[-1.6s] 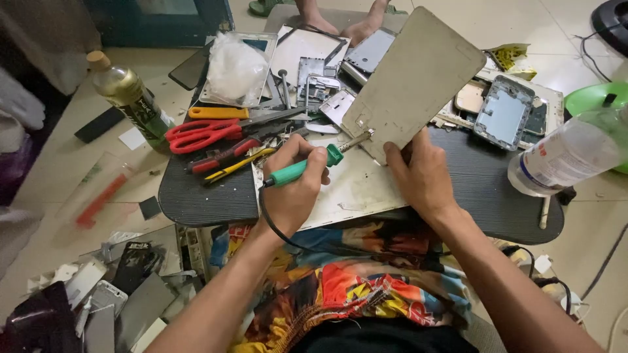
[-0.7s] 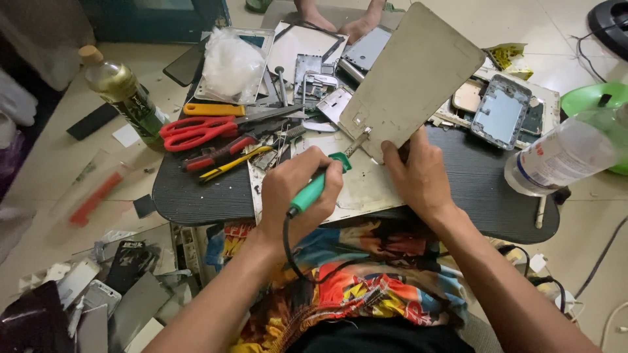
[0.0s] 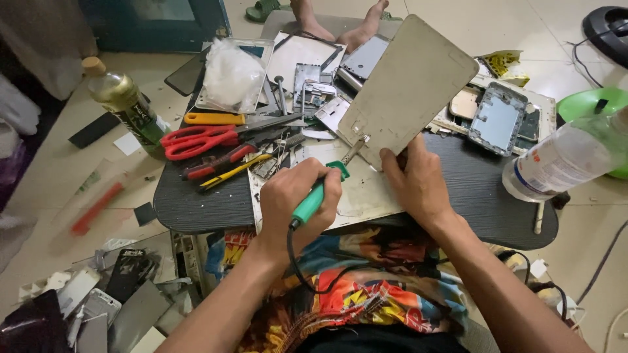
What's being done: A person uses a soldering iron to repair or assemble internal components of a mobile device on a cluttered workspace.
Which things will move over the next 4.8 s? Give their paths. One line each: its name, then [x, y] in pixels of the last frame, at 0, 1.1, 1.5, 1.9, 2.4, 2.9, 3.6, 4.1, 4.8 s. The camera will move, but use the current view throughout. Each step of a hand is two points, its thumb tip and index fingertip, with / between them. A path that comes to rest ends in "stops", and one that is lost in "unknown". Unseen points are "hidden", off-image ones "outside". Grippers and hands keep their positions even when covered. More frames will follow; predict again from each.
green-handled soldering iron: [326, 182] [327, 180] [341, 182] [339, 182] [343, 184] [341, 181] [345, 190] [354, 188] [362, 191]
white tablet back cover: [407, 92] [407, 93] [406, 86] [378, 101] [363, 104] [350, 113] [343, 108] stops
left hand: [339, 168]/[331, 182] [338, 169]/[332, 181] [362, 184]/[347, 175] [356, 182]/[344, 177] [362, 183]/[352, 173] [358, 181]/[348, 172] [360, 185]/[352, 187] [366, 176]/[358, 188] [375, 179]/[362, 202]
right hand: [378, 151]/[398, 151] [379, 152]/[397, 151] [432, 127]/[421, 130] [425, 136]/[425, 131] [411, 139]/[420, 131] [385, 154]/[409, 126] [373, 153]/[387, 160] [373, 152]/[383, 158] [380, 151]/[385, 159]

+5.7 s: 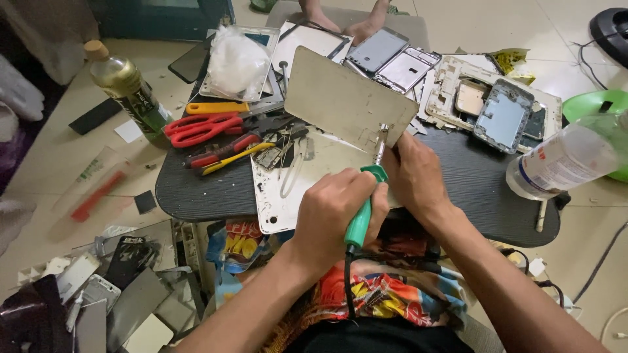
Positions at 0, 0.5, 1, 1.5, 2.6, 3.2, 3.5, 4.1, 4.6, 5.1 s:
green-handled soldering iron: [369, 187] [378, 187] [382, 187] [384, 188] [350, 178] [365, 184] [373, 189] [378, 186] stops
left hand: [383, 180]/[369, 203] [387, 183]/[381, 194] [386, 187]/[385, 191] [388, 188]/[392, 186] [358, 168]/[358, 179] [379, 178]/[369, 187] [387, 187]/[376, 198] [391, 183]/[382, 197] stops

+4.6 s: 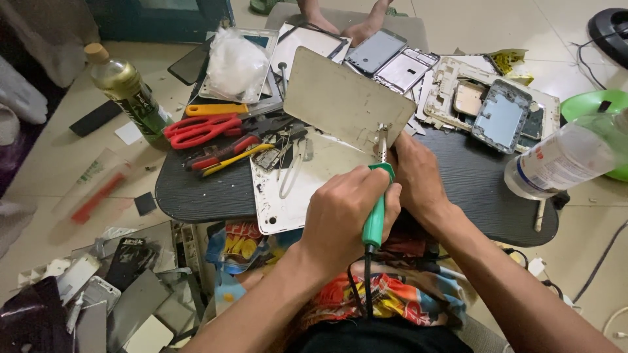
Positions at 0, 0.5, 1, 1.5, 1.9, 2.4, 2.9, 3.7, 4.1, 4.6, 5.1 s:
green-handled soldering iron: [378, 185] [379, 185] [377, 184] [373, 188] [376, 185] [366, 182] [347, 166] [312, 159] [301, 157] [324, 165] [334, 168]
white tablet back cover: [347, 100] [346, 100] [347, 99] [347, 99] [347, 98] [372, 92] [394, 91] [405, 180] stops
left hand: [394, 182]/[381, 195] [395, 183]/[382, 195] [398, 179]/[379, 196] [395, 186]/[376, 201] [392, 182]/[377, 197] [390, 187]/[373, 184] [368, 164]/[354, 156] [322, 148]/[320, 151] [302, 141]/[307, 156] [332, 150]/[333, 164] [339, 153]/[344, 168]
right hand: [383, 150]/[387, 153] [385, 150]/[387, 153] [386, 148]/[385, 153] [385, 151]/[388, 155] [387, 150]/[387, 153] [388, 143]/[394, 153] [430, 129]/[426, 120] [438, 122]/[436, 132] [414, 138]/[425, 131] [408, 140]/[418, 126] [405, 139]/[415, 124]

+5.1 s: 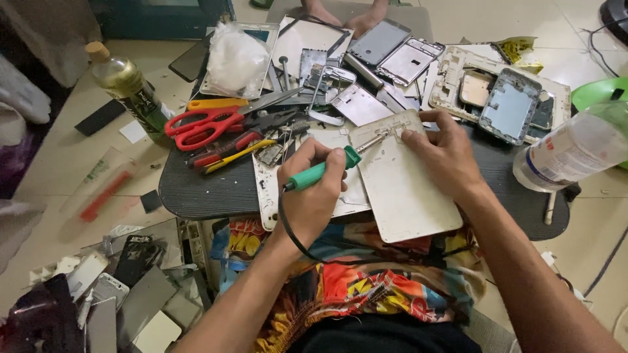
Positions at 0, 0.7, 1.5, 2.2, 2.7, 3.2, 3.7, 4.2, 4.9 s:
green-handled soldering iron: [334, 164] [314, 151] [309, 155] [310, 150] [315, 153] [319, 156] [321, 159] stops
white tablet back cover: [405, 176] [386, 145] [422, 117] [413, 118] [412, 118] stops
left hand: [338, 148]/[344, 164] [329, 147]/[323, 144] [314, 141]/[317, 153] [315, 138]/[318, 144] [314, 145]/[323, 152] [321, 147]/[328, 153] [326, 150]/[331, 154] [327, 152]/[333, 153] [330, 154]/[334, 157]
right hand: [407, 133]/[417, 117] [412, 186]/[420, 131] [436, 144]/[458, 130] [444, 134]/[439, 132] [440, 135]/[435, 135] [441, 136]/[434, 138] stops

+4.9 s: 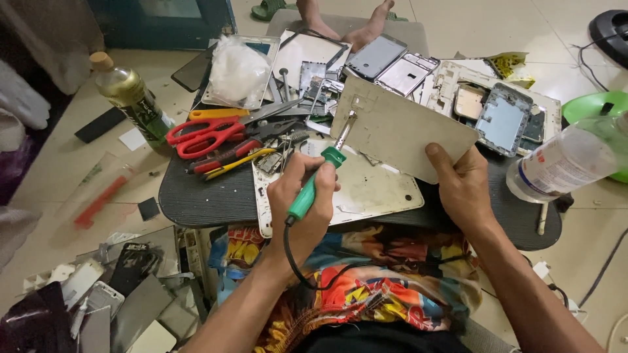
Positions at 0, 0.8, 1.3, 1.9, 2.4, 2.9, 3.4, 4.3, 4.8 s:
green-handled soldering iron: [324, 169] [324, 170] [315, 164] [316, 170] [322, 168] [314, 165] [313, 164] stops
white tablet back cover: [403, 129] [403, 130] [410, 128] [415, 137] [412, 138] stops
left hand: [329, 162]/[333, 164] [330, 163]/[333, 169] [318, 155]/[320, 153] [318, 157]/[325, 157] [326, 158]/[334, 151] [319, 152]/[324, 146] [319, 153]/[324, 147] stops
right hand: [434, 147]/[429, 151] [434, 147]/[428, 154] [444, 138]/[442, 140] [456, 134]/[457, 143] [454, 137]/[457, 146] [451, 138]/[454, 145] [447, 137]/[451, 142] stops

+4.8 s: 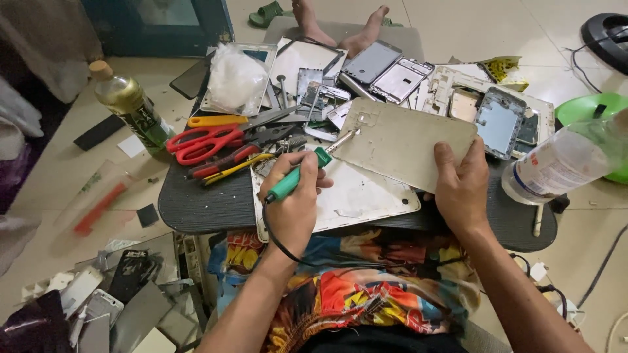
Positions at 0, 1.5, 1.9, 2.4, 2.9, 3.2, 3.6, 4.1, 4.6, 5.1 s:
green-handled soldering iron: [308, 167] [305, 167] [304, 166] [302, 166] [278, 167] [309, 155] [321, 156] [326, 152] [338, 162] [341, 168]
white tablet back cover: [403, 145] [403, 145] [400, 145] [400, 146] [438, 122] [383, 163] [383, 176] [394, 176] [429, 178] [422, 174]
left hand: [312, 158]/[317, 156] [309, 156]/[313, 155] [307, 153]/[311, 154] [304, 154]/[308, 155] [277, 157]/[293, 159] [329, 168]/[327, 150] [326, 172]/[336, 156] [344, 189]/[341, 147] [367, 238]/[346, 154] [313, 231]/[347, 162]
right hand: [444, 142]/[447, 143] [441, 140]/[446, 145] [438, 141]/[444, 144] [438, 141]/[442, 145] [474, 144]/[482, 142] [419, 188]/[399, 172] [396, 226]/[390, 195] [361, 183]/[399, 137] [397, 191]/[427, 146] [390, 193]/[414, 145]

